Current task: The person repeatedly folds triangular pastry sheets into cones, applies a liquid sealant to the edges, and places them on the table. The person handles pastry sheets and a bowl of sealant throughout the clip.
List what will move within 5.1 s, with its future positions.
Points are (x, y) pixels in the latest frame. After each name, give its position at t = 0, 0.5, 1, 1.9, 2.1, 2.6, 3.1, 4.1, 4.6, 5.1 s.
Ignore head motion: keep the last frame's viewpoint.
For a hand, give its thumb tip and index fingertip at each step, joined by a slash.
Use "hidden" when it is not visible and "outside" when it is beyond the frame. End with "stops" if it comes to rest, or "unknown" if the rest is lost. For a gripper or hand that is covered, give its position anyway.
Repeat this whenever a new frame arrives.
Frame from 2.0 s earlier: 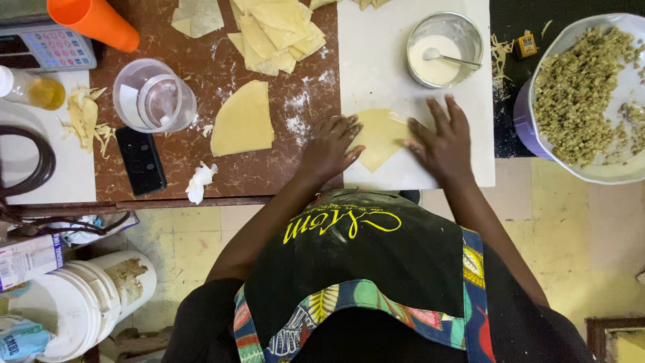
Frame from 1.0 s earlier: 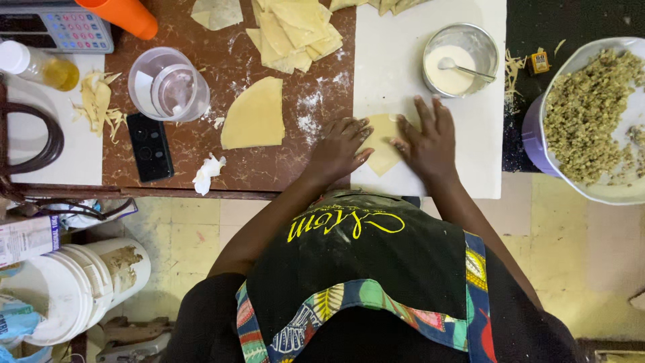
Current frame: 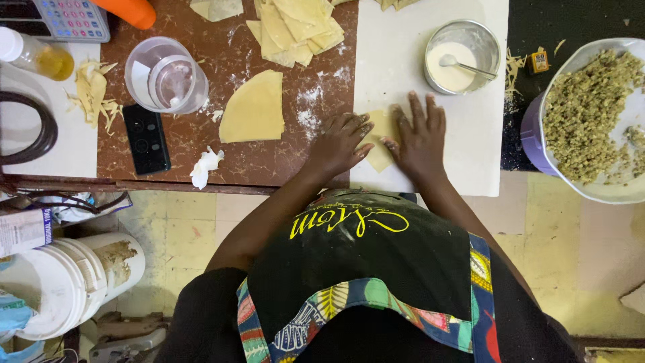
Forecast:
fan-shaped pastry sheet: (379, 137) (379, 137) (387, 137) (385, 138) (388, 139) (391, 143) (389, 142) (384, 147) (387, 151) (385, 152)
left hand: (372, 145)/(370, 127) (355, 126)/(352, 115) (356, 129)/(354, 116) (373, 130)/(375, 127) (376, 130)/(378, 128) (379, 128)/(377, 123) (381, 130)/(381, 114) (386, 118)/(382, 119) stops
right hand: (380, 136)/(398, 108) (407, 149)/(423, 126) (417, 151)/(436, 135) (391, 142)/(397, 130) (391, 141)/(397, 130) (421, 135)/(434, 121) (416, 139)/(421, 131) (397, 152)/(400, 144) (393, 174)/(395, 167) (419, 167)/(430, 153)

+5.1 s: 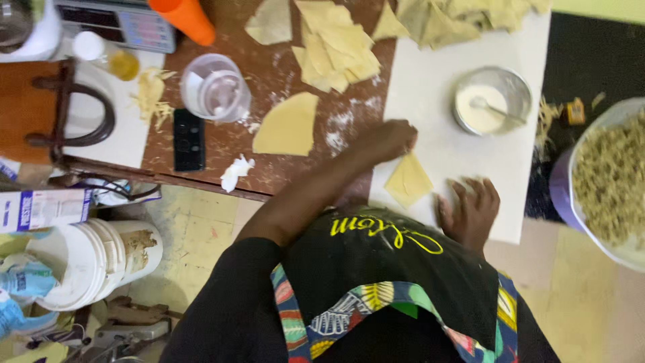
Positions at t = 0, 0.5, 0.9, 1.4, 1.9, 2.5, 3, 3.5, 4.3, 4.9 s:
fan-shaped pastry sheet: (408, 179) (374, 61) (351, 45) stops
fan-shaped pastry sheet: (288, 128) (288, 128) (288, 128) (288, 128) (288, 128) (286, 127) (281, 118) (277, 118) (277, 119) (287, 122)
left hand: (408, 146)/(410, 145) (355, 49)/(370, 40) (261, 124)/(262, 118) (262, 134)/(264, 130) (257, 126)/(256, 124) (254, 147)/(259, 139) (264, 131)/(266, 123) (279, 132)/(272, 125) (257, 135)/(257, 129) (244, 135)/(245, 135)
right hand: (440, 198)/(452, 185) (441, 198)/(453, 183) (441, 194)/(454, 181) (441, 195)/(456, 183) (441, 195)/(451, 184) (421, 170)/(429, 161) (279, 135)/(275, 108) (282, 123)/(280, 109) (288, 121)/(287, 111) (312, 119)/(316, 103)

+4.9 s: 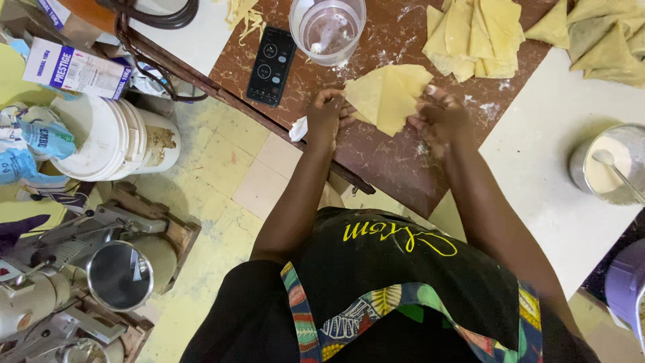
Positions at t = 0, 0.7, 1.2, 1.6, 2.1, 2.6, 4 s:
fan-shaped pastry sheet: (394, 98) (511, 139) (560, 247) (561, 265) (553, 239) (563, 240) (563, 240)
fan-shaped pastry sheet: (375, 99) (398, 103) (398, 109) stops
left hand: (343, 94)/(342, 93) (372, 93)/(364, 74) (513, 218)/(501, 202) (499, 222)/(498, 216) (488, 188)/(493, 169) (489, 209)/(500, 191) (490, 209)/(499, 192)
right hand: (423, 106)/(433, 89) (554, 125)/(571, 109) (582, 214)/(581, 197) (580, 260)/(592, 245) (611, 202)/outside (610, 199)/(627, 208) (532, 227)/(552, 215)

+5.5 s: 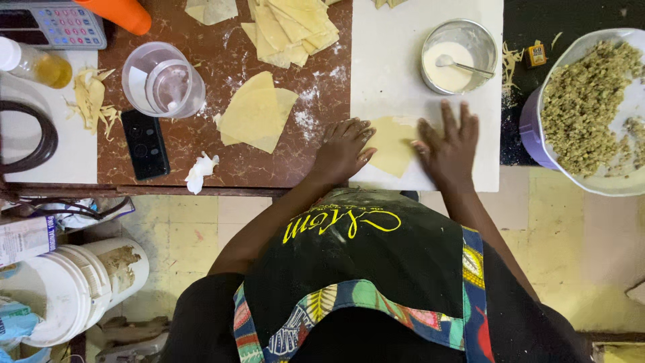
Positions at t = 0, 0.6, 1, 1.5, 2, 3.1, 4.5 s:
left hand: (374, 148)/(372, 132) (376, 148)/(373, 133) (373, 146)/(370, 128) (371, 142)/(369, 126) (363, 139)/(356, 138) (378, 131)/(379, 123) (377, 128)/(376, 121)
right hand: (408, 142)/(417, 123) (409, 144)/(421, 119) (395, 142)/(407, 119) (376, 141)/(386, 118) (409, 131)/(411, 124) (386, 144)/(391, 133) (409, 138)/(412, 130)

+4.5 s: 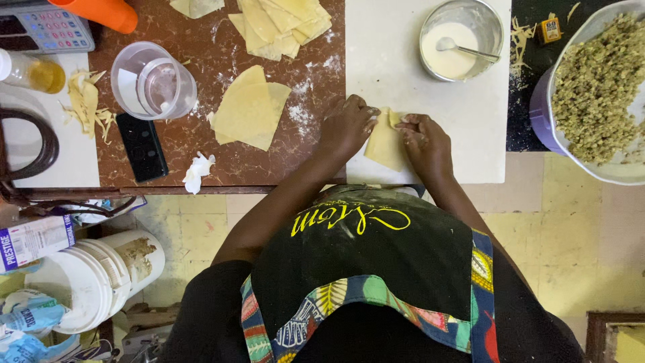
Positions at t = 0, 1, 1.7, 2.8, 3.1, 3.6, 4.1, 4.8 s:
fan-shaped pastry sheet: (387, 139) (383, 143) (387, 144) (290, 7) stops
fan-shaped pastry sheet: (253, 113) (253, 113) (253, 113) (253, 113) (253, 115) (254, 114) (373, 118) (377, 125)
left hand: (373, 122)/(372, 115) (374, 121)/(373, 116) (377, 115)/(378, 106) (219, 62)/(207, 51) (227, 119)/(217, 111) (252, 110)/(249, 104) (353, 140)/(355, 129) (376, 156)/(376, 150)
right hand: (406, 133)/(409, 124) (392, 142)/(395, 132) (421, 165)/(422, 160) (432, 153)/(438, 141) (425, 153)/(431, 140) (432, 153)/(437, 140) (427, 138)/(435, 131) (421, 81)/(447, 73)

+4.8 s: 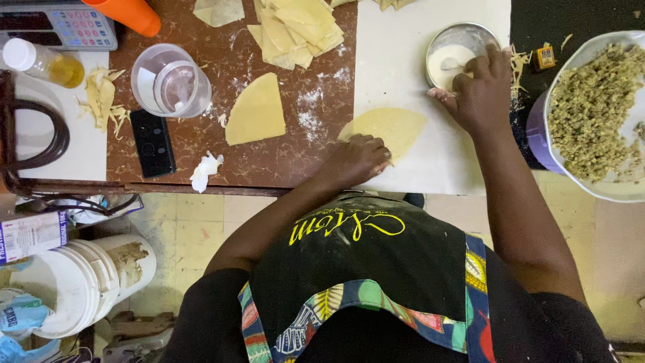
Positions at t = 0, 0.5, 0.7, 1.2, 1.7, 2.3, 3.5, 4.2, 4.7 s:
left hand: (382, 162)/(383, 156) (377, 143)/(375, 128) (377, 142)/(374, 127) (374, 142)/(374, 128) (374, 142)/(374, 127) (372, 142)/(374, 123) (370, 140)/(370, 127) stops
right hand: (428, 93)/(452, 88) (391, 142)/(403, 118) (395, 138)/(407, 116) (399, 143)/(413, 119) (409, 141)/(424, 119) (439, 84)/(456, 90) (387, 133)/(402, 116) (373, 141)/(385, 115) (387, 147)/(402, 120)

